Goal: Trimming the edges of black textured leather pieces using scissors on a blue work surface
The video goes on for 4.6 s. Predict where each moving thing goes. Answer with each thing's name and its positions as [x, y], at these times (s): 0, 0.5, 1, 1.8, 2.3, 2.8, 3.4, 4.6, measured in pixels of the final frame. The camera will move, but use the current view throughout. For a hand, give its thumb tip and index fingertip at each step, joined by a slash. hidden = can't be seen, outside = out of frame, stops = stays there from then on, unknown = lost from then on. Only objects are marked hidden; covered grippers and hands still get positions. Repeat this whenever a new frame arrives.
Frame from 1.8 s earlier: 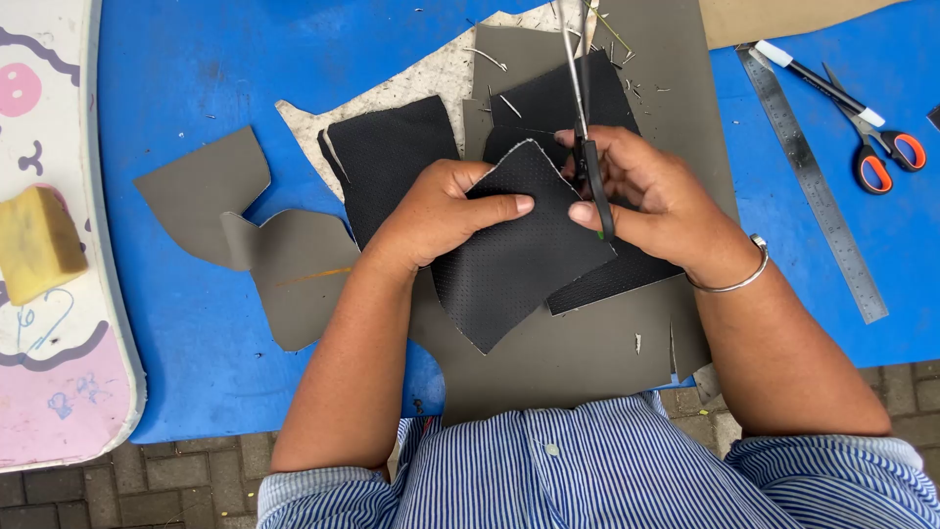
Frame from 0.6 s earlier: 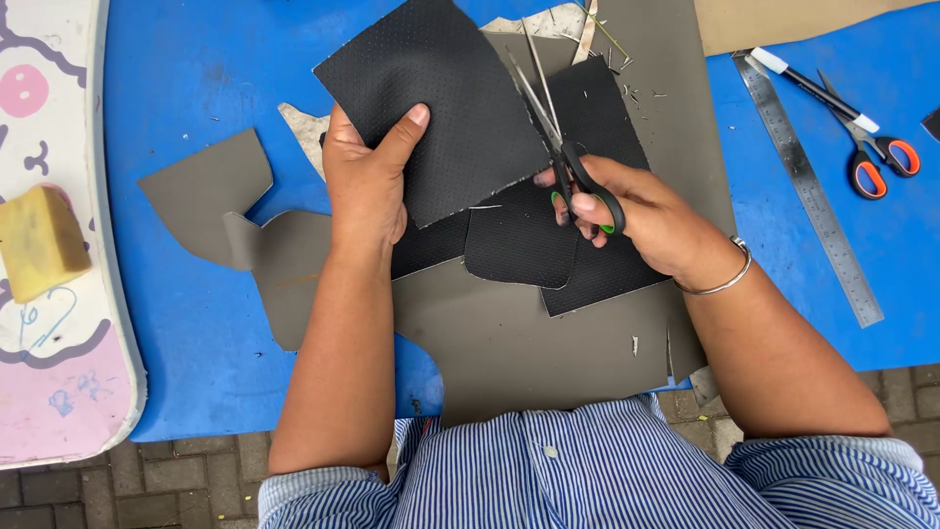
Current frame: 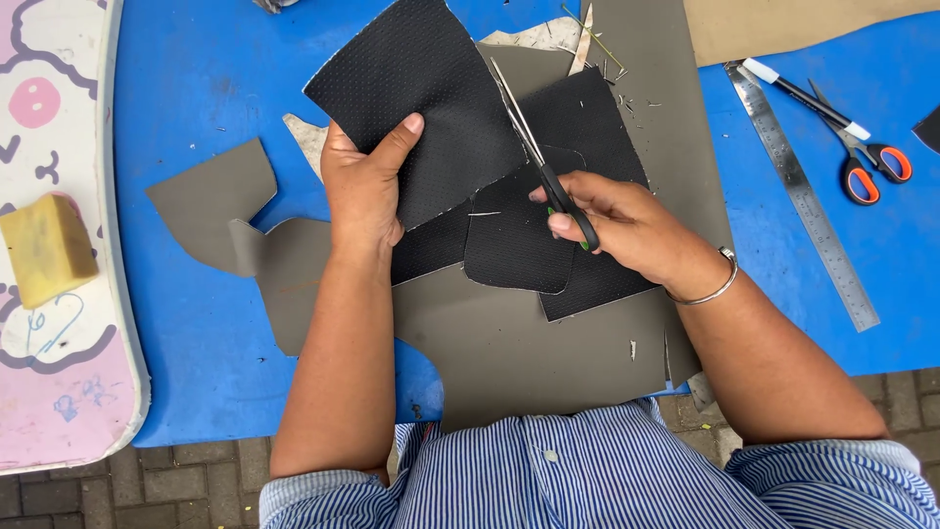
black perforated leather piece: [419, 110] [412, 107] [429, 108] [463, 128] [474, 138] [481, 152] [451, 218] [461, 240]
large scissors with black and green handles: [536, 156] [531, 162] [546, 152] [554, 145] [559, 143] [560, 144] [580, 188] [554, 208]
left hand: [422, 110]/[387, 90] [413, 105]/[375, 86] [431, 114]/[395, 92] [459, 131]/[427, 106] [473, 141]/[445, 113] [463, 134]/[452, 121] [435, 176]/[428, 191] [459, 202]/[462, 207]
right hand: [552, 219]/[537, 198] [547, 228]/[537, 201] [558, 212]/[541, 192] [561, 213]/[554, 194] [563, 212]/[554, 189] [568, 212]/[561, 193] [616, 254]/[587, 207] [592, 263]/[567, 233]

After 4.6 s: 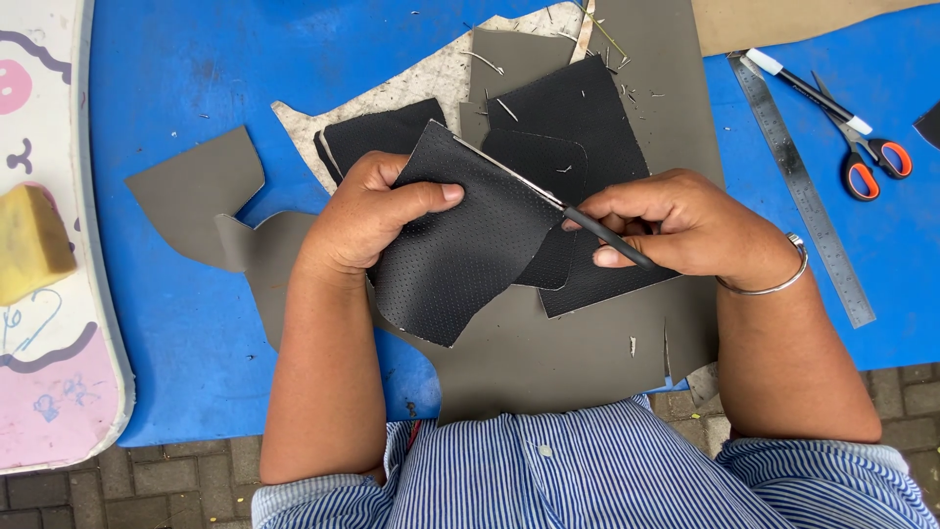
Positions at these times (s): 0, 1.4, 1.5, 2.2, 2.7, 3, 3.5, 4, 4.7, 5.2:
black perforated leather piece: [458, 235] [511, 112] [492, 104] [413, 82] [441, 93] [448, 95] [443, 91] [464, 104] [511, 185] [552, 97]
large scissors with black and green handles: [555, 203] [647, 114] [626, 113] [533, 139] [557, 129] [553, 134] [548, 134] [564, 124] [686, 75] [693, 83]
left hand: [456, 196]/[460, 201] [509, 149]/[491, 106] [486, 150]/[470, 109] [416, 105]/[389, 77] [439, 120]/[414, 84] [424, 108]/[414, 83] [418, 95]/[409, 80] [448, 115]/[435, 91] [492, 176]/[490, 142] [563, 266]/[522, 96]
right hand: [593, 260]/[568, 229] [562, 172]/[616, 112] [551, 195]/[594, 125] [545, 215]/[532, 181] [562, 194]/[549, 167] [561, 204]/[544, 174] [551, 207]/[540, 179] [564, 194]/[554, 170] [609, 149]/[628, 87] [596, 157]/[644, 93]

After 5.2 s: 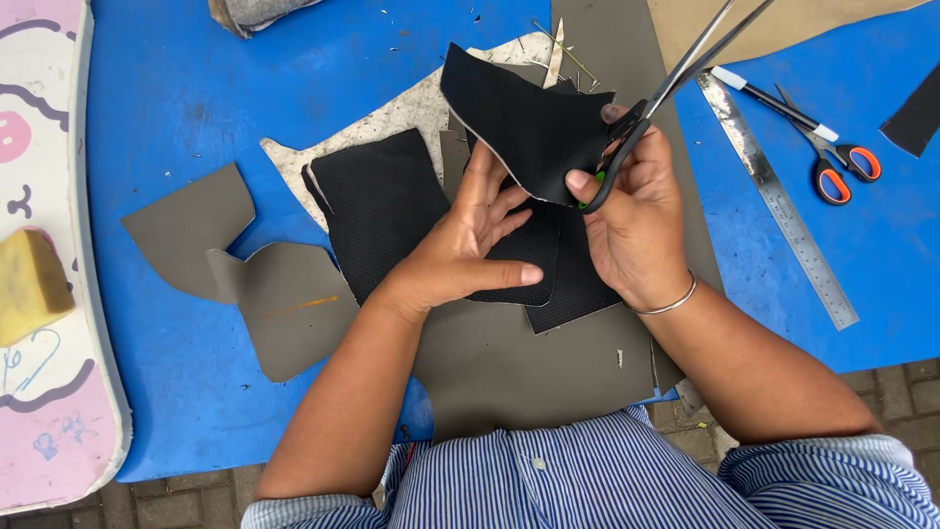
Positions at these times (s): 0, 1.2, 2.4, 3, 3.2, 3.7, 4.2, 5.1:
black perforated leather piece: [521, 125] [386, 106] [435, 115] [460, 127] [454, 132] [379, 127] [340, 122] [401, 139]
large scissors with black and green handles: [652, 106] [515, 165] [552, 140] [578, 127] [562, 133] [513, 175] [507, 188] [515, 172]
left hand: [542, 284]/[492, 125] [442, 147]/[433, 127] [480, 179]/[426, 116] [469, 178]/[435, 127] [470, 177]/[448, 135] [360, 126]/[322, 103] [318, 110]/[285, 106] [381, 129]/[350, 120]
right hand: [567, 179]/[608, 117] [519, 236]/[507, 202] [546, 208]/[543, 205] [559, 193]/[557, 171] [552, 207]/[549, 178] [535, 238]/[511, 207] [527, 248]/[509, 215] [532, 241]/[521, 215]

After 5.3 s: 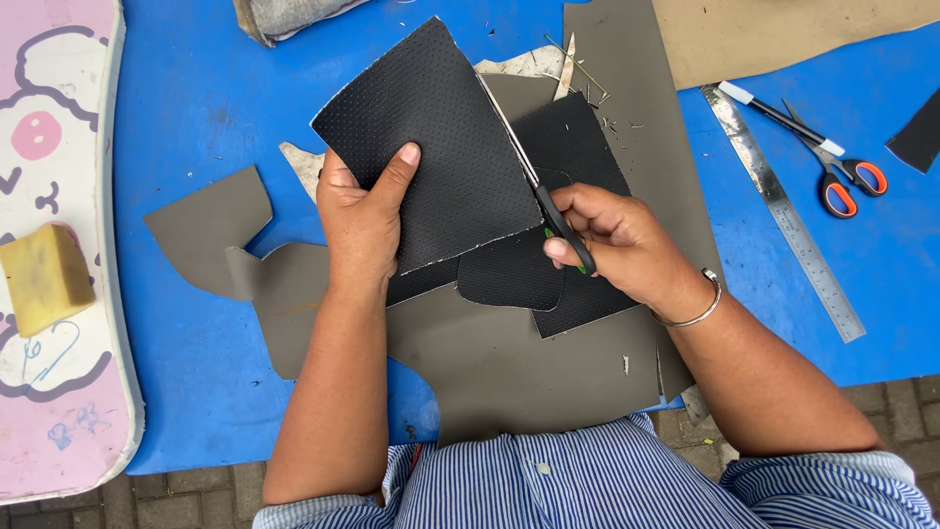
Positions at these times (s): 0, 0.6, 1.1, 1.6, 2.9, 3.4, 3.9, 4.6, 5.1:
black perforated leather piece: [429, 150] [454, 164] [470, 178] [526, 273] [405, 109] [414, 110] [421, 112] [443, 126] [462, 144]
large scissors with black and green handles: [533, 179] [543, 169] [551, 160] [652, 116] [577, 140] [553, 160] [547, 158] [560, 149] [568, 141]
left hand: [410, 140]/[384, 130] [438, 150]/[415, 138] [458, 164]/[440, 150] [530, 253]/[529, 206] [372, 121]/[360, 123] [379, 123]/[364, 123] [385, 124]/[370, 121] [405, 134]/[390, 131] [429, 139]/[414, 132]
right hand: [544, 246]/[535, 219] [550, 236]/[545, 212] [557, 227]/[552, 201] [571, 196]/[593, 133] [567, 216]/[566, 158] [558, 228]/[539, 187] [549, 228]/[542, 192] [563, 216]/[558, 183] [564, 212]/[562, 184]

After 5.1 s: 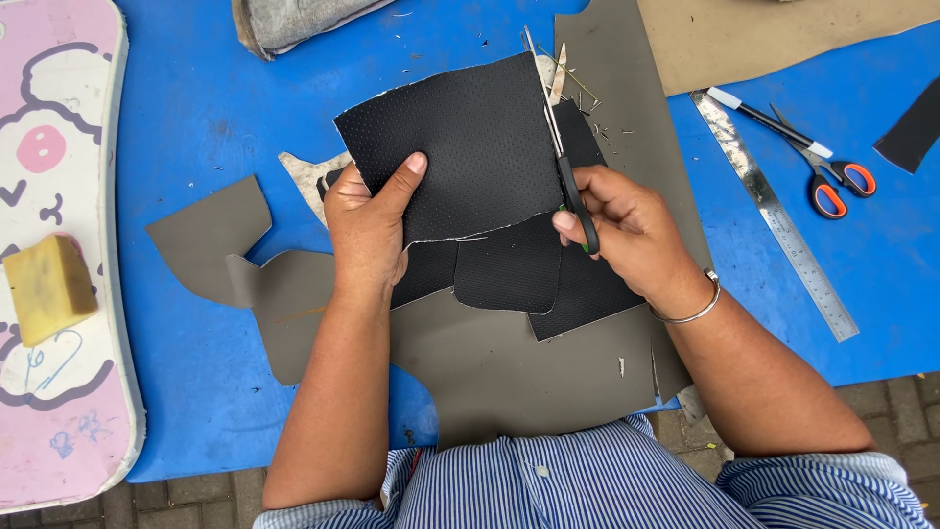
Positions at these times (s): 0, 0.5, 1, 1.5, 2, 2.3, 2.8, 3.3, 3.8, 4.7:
black perforated leather piece: [455, 151] [502, 192] [451, 144] [429, 144] [438, 151] [450, 160] [474, 177] [428, 198] [440, 221] [467, 249]
large scissors with black and green handles: [558, 147] [644, 115] [575, 147] [533, 175] [538, 172] [545, 166] [564, 154] [540, 185] [542, 197] [539, 206]
left hand: [422, 147]/[408, 141] [432, 171]/[455, 153] [444, 163]/[419, 139] [438, 170]/[404, 136] [450, 175]/[418, 144] [461, 181]/[430, 151] [477, 197]/[454, 163] [399, 152]/[392, 149] [416, 181]/[388, 209] [457, 211]/[452, 217]
right hand: [556, 217]/[553, 189] [576, 186]/[604, 131] [548, 219]/[557, 159] [538, 244]/[524, 208] [543, 239]/[534, 209] [550, 234]/[544, 208] [566, 222]/[557, 192] [562, 252]/[553, 197] [581, 248]/[566, 203] [572, 262]/[554, 210]

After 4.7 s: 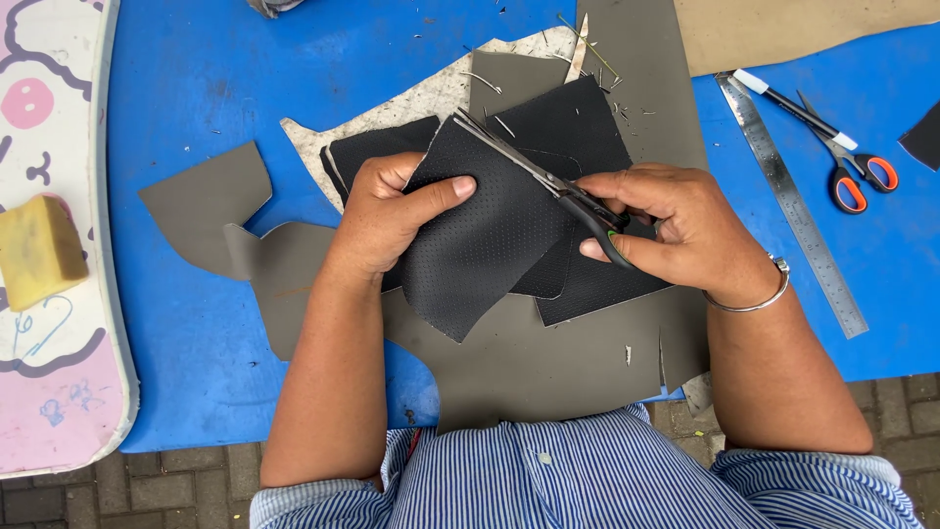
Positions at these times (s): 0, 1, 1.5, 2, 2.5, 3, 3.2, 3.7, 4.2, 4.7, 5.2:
black perforated leather piece: [477, 228] [495, 254] [520, 171] [406, 116] [429, 130] [454, 145] [467, 155] [489, 178] [522, 208] [475, 139] [421, 103]
large scissors with black and green handles: [555, 185] [598, 139] [700, 103] [552, 152] [539, 155] [552, 153] [558, 151] [567, 145] [693, 94] [632, 107] [553, 148]
left hand: [469, 187]/[463, 194] [504, 221]/[510, 212] [529, 253]/[535, 178] [397, 102]/[366, 89] [425, 113]/[395, 99] [454, 134]/[426, 115] [468, 143]/[443, 121] [490, 175]/[476, 156] [435, 138]/[515, 162] [437, 128]/[414, 114] [372, 97]/[352, 100]
right hand: [586, 245]/[571, 190] [581, 226]/[572, 156] [606, 145]/[650, 101] [559, 227]/[558, 163] [561, 214]/[554, 169] [563, 219]/[562, 176] [566, 214]/[564, 175] [570, 217]/[570, 175] [607, 163]/[638, 104] [582, 181]/[598, 114] [554, 221]/[553, 176]

